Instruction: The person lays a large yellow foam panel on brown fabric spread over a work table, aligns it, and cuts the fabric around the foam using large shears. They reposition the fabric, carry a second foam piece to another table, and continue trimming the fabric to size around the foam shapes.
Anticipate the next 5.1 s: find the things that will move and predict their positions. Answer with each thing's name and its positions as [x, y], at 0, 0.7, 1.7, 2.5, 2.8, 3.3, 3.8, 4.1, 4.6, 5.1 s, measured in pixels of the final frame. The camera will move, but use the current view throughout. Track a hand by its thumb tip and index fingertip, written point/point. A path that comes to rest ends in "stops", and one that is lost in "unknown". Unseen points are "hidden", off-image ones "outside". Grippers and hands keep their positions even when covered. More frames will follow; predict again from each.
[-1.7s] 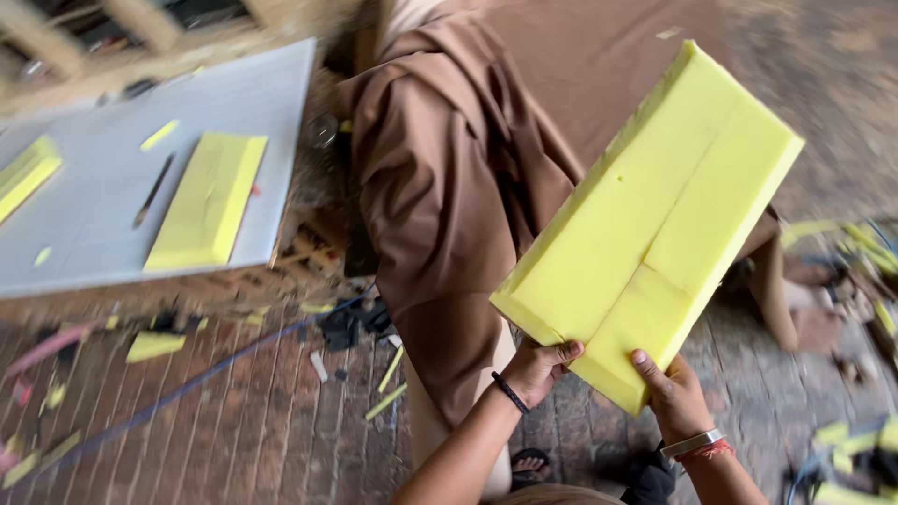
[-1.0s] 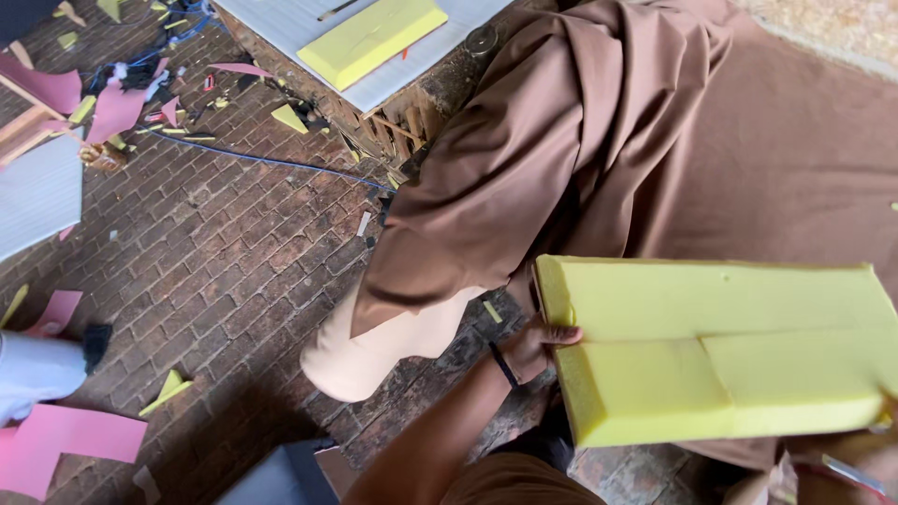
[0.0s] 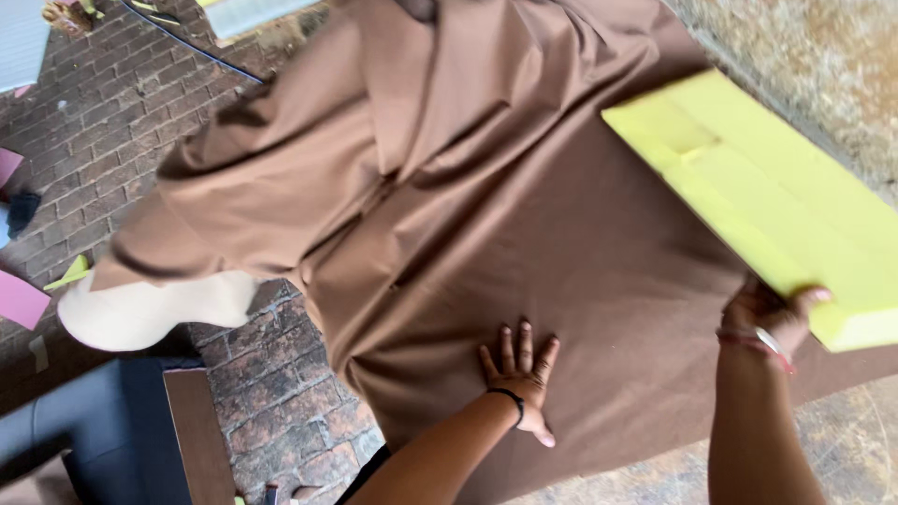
large yellow foam panel: [772, 203] [878, 486] stops
large brown fabric sheet: [491, 238] [491, 238] [507, 247] [559, 386] [535, 371] [516, 322] [495, 373] [492, 371] [500, 342] [511, 345]
left hand: [551, 449]/[551, 337] [547, 455]/[548, 345] [490, 453]/[491, 449] outside [506, 445]/[515, 423] [447, 369]/[438, 374] [344, 466]/[339, 490] [368, 450]/[348, 455] [614, 235]/[615, 220] [609, 267]/[590, 281]
right hand: [839, 286]/[814, 259] [702, 418]/[701, 407] [894, 369]/outside outside outside unknown

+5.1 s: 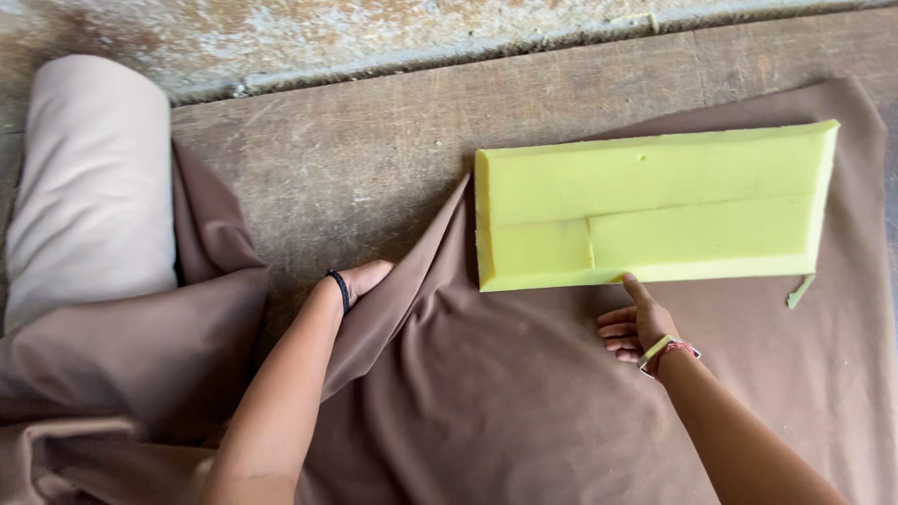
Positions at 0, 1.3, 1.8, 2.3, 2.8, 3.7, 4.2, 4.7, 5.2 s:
large yellow foam panel: [654, 208] [654, 208] [654, 208] [657, 208] [648, 205] [668, 213] [677, 207] [678, 219] [667, 211]
large brown fabric sheet: [435, 393] [444, 379] [447, 357] [437, 340] [553, 343] [440, 399] stops
left hand: [404, 272]/[410, 291] [443, 225]/[439, 230] [393, 169]/[396, 169] [521, 258]/[473, 230] [491, 282]/[451, 264] [536, 303]/[500, 281] [540, 296]/[503, 277] [530, 300]/[496, 279] [674, 421]/[651, 382]
right hand: [627, 272]/[601, 322] [627, 276]/[604, 329] [623, 283]/[605, 333] [652, 313]/[648, 332] [815, 112]/[830, 107] [842, 197]/[836, 198] [828, 192]/[832, 189] [860, 352]/[885, 338] outside

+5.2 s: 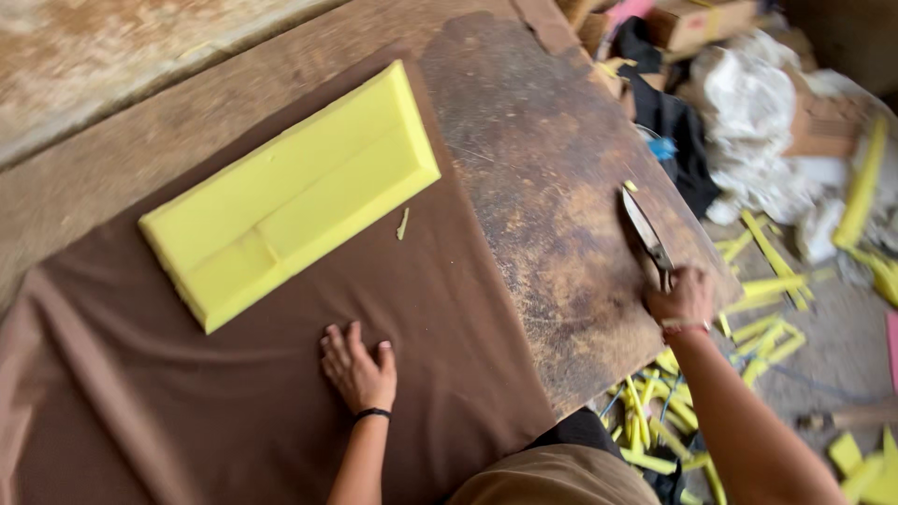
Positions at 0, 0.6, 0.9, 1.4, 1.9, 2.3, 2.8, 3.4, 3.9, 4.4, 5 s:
large metal shears: [657, 252] [533, 177] [430, 103] [423, 115] [492, 153] [547, 189] [531, 155] [486, 188] [447, 205] [404, 224] [339, 252]
left hand: [384, 346]/[353, 325] [266, 322]/[201, 341] [235, 311]/[180, 312] [228, 319]/[185, 324] [238, 326]/[197, 340] [369, 300]/[327, 295] [366, 300]/[325, 295] [367, 300]/[326, 294] [365, 297]/[326, 293] [366, 292]/[338, 296] [365, 286]/[336, 290]
right hand: [655, 284]/[675, 271] [527, 212]/[532, 218] [414, 139]/[447, 142] [415, 153]/[443, 155] [493, 185]/[515, 197] [576, 209]/[578, 190] [567, 166]/[569, 144] [521, 194]/[529, 175] [483, 212]/[498, 189] [427, 237]/[424, 221] [372, 262]/[375, 233]

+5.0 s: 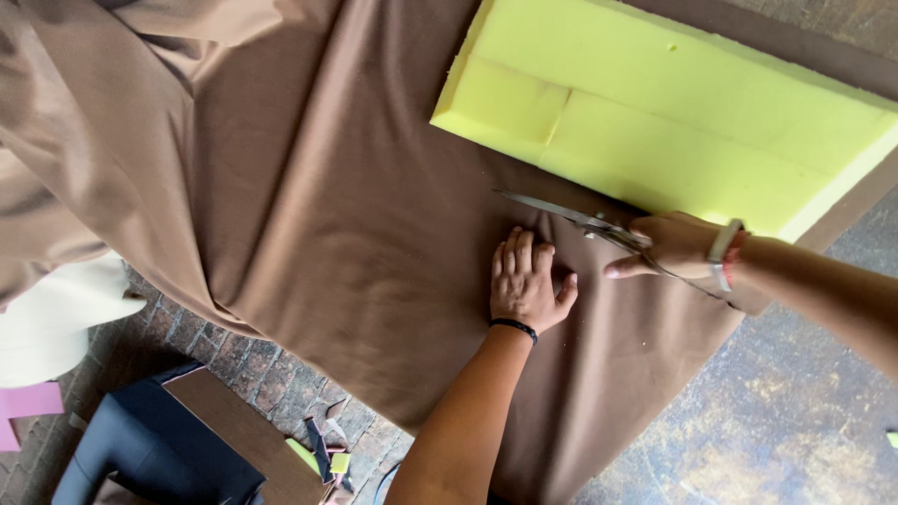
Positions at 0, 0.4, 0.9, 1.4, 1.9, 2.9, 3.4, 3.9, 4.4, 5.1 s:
large metal shears: [592, 224] [537, 196] [446, 173] [434, 222] [372, 200] [383, 65] [406, 12] outside [584, 298] outside
left hand: [571, 277]/[547, 247] [570, 276]/[546, 239] [582, 289]/[560, 247] [364, 252]/[371, 248] [378, 144]/[374, 109] [380, 149]/[374, 109] [377, 147]/[371, 107] [376, 147]/[369, 105] [373, 156]/[365, 112] [472, 175]/[461, 118]
right hand: [607, 273]/[636, 247] [561, 245]/[592, 222] [480, 228]/[522, 212] [454, 280]/[496, 282] [379, 247]/[395, 278] [409, 113]/[413, 153] [427, 57]/[439, 100] outside/[456, 30] [562, 312]/[557, 332] [717, 321]/[783, 320]

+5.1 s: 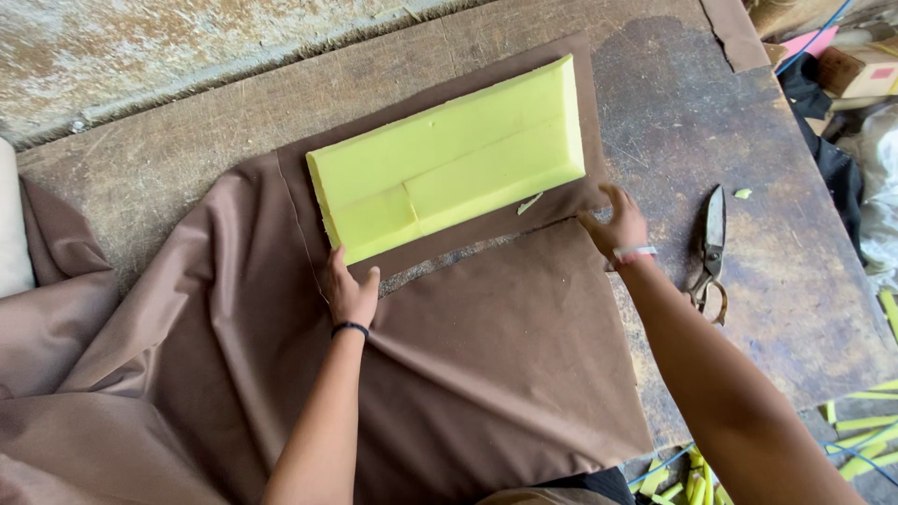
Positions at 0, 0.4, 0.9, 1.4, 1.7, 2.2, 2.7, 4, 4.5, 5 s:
large yellow foam panel: [449, 159] [459, 168] [494, 341] [488, 348] [488, 348] [488, 348] hidden hidden hidden hidden
rectangular brown fabric piece: [460, 236] [460, 236] [460, 236] [447, 162] [448, 161] [486, 221] [507, 334] [494, 350] [491, 347] [469, 346]
left hand: [375, 267]/[339, 241] [336, 219]/[341, 240] [367, 398]/[359, 396] [349, 268]/[308, 258] [340, 264]/[313, 260] [320, 328]/[296, 306] [342, 444]/[314, 421] [345, 445]/[344, 449] [395, 398]/[348, 396] [330, 397]/[345, 402]
right hand: [578, 215]/[603, 184] [579, 129]/[595, 138] [638, 350]/[642, 336] [570, 191]/[601, 167] [574, 163]/[579, 164] [675, 226]/[684, 224] [688, 355]/[694, 353] [664, 370]/[668, 371] [603, 334]/[641, 323] [610, 288]/[623, 311]

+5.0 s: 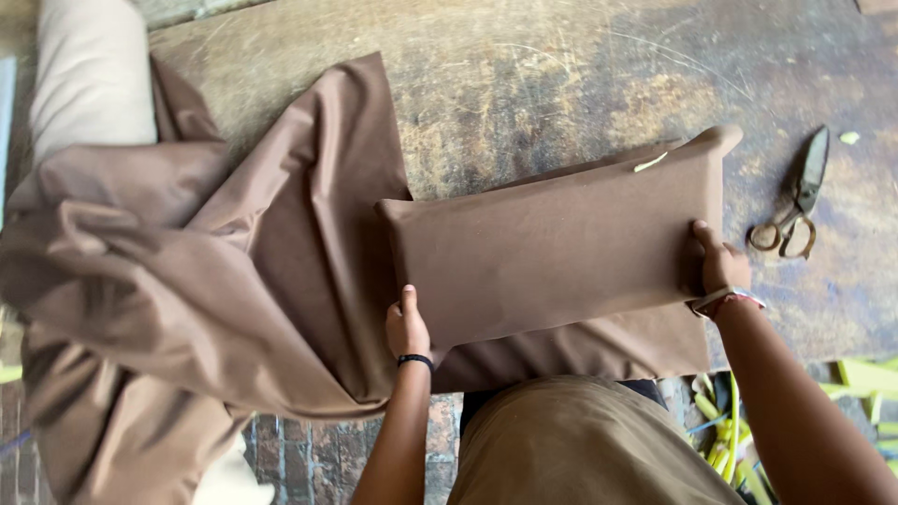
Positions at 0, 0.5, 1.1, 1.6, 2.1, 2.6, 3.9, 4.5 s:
rectangular brown fabric piece: [558, 245] [502, 308] outside outside outside outside outside hidden
left hand: [408, 287]/[415, 300] [389, 426]/[395, 415] outside outside outside outside outside [477, 363]/[478, 356]
right hand: [698, 222]/[703, 252] [592, 192]/[593, 197] [385, 416]/[391, 394] outside outside outside [469, 380]/[471, 377] [683, 198]/[690, 184]

